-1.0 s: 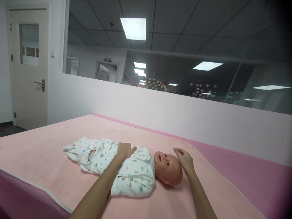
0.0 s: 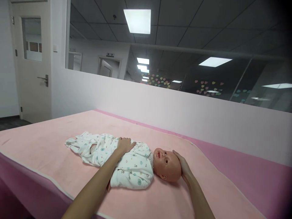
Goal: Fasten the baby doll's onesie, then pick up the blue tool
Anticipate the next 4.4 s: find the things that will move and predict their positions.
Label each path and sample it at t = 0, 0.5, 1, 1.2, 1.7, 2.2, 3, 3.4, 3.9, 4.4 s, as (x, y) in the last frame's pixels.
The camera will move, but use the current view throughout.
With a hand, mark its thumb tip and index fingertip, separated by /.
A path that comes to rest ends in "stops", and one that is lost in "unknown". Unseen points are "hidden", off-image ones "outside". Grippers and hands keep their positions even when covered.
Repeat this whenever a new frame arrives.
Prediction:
left hand: (136, 142)/(130, 145) (135, 142)/(130, 145) (135, 142)/(130, 145) (135, 143)/(130, 144) (135, 143)/(133, 142) (142, 150)/(143, 150) (141, 145)/(142, 145) (141, 144)/(141, 145) (138, 138)/(142, 142) (148, 154)/(148, 153)
right hand: (172, 150)/(167, 153) (173, 150)/(167, 152) (173, 150)/(167, 152) (172, 150)/(167, 152) (173, 150)/(167, 153) (186, 151)/(182, 150) (144, 151)/(142, 151) (156, 143)/(154, 140) (167, 144)/(165, 140) (162, 165)/(161, 161)

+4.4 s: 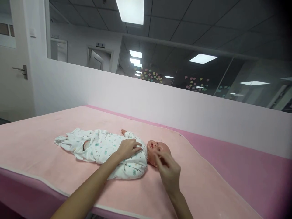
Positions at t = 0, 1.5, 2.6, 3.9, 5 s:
right hand: (156, 156)/(154, 153) (143, 149)/(139, 145) (142, 150)/(137, 147) (142, 151)/(137, 149) (141, 151)/(139, 147)

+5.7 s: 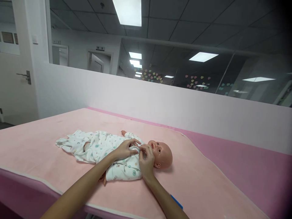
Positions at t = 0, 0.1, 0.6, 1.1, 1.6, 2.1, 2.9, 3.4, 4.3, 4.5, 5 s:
left hand: (138, 152)/(142, 144) (138, 153)/(142, 144) (138, 153)/(143, 144) (139, 153)/(142, 145) (139, 153)/(142, 146) (135, 146)/(139, 142) (131, 148)/(132, 149) (129, 144)/(131, 140) (128, 149)/(133, 139) (128, 149)/(133, 139) (128, 147)/(132, 142)
right hand: (142, 150)/(139, 149) (142, 151)/(139, 149) (142, 151)/(137, 150) (141, 151)/(138, 148) (141, 150)/(137, 148) (140, 152)/(136, 148) (135, 150)/(128, 145) (131, 149)/(128, 145) (132, 147)/(129, 143) (132, 147)/(130, 143) (133, 147)/(131, 141)

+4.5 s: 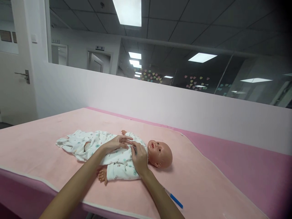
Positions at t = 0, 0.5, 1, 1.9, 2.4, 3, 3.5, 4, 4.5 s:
left hand: (129, 149)/(134, 139) (129, 147)/(133, 141) (130, 147)/(133, 138) (129, 148)/(133, 141) (130, 145)/(133, 142) (130, 145)/(132, 145) (130, 146)/(133, 144) (130, 148)/(134, 142) (129, 144)/(131, 141)

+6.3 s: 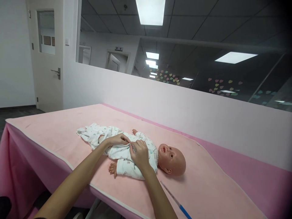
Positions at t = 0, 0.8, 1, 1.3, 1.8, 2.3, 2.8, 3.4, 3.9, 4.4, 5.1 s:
left hand: (128, 145)/(132, 146) (130, 142)/(131, 141) (131, 141)/(132, 141) (129, 146)/(133, 140) (129, 145)/(133, 139) (129, 144)/(133, 139) (129, 142)/(133, 137) (130, 141)/(133, 138) stops

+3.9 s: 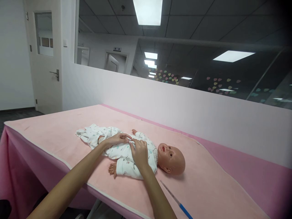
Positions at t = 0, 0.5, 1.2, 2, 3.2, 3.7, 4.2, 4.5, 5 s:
clear thermometer-like tool with blue end: (178, 203) (178, 203) (178, 203) (178, 203) (178, 203) (178, 203) (172, 197) (171, 194) (179, 152)
left hand: (129, 141)/(132, 138) (129, 141)/(132, 139) (129, 141)/(132, 140) (129, 143)/(132, 140) (126, 136)/(126, 131) (127, 132)/(125, 133) stops
right hand: (131, 142)/(131, 141) (133, 142)/(131, 142) (133, 143)/(131, 143) (133, 143)/(131, 144) (140, 142)/(137, 138) (169, 177)/(166, 171) (179, 199)/(170, 193) (177, 192)/(172, 194) (175, 144)/(184, 158)

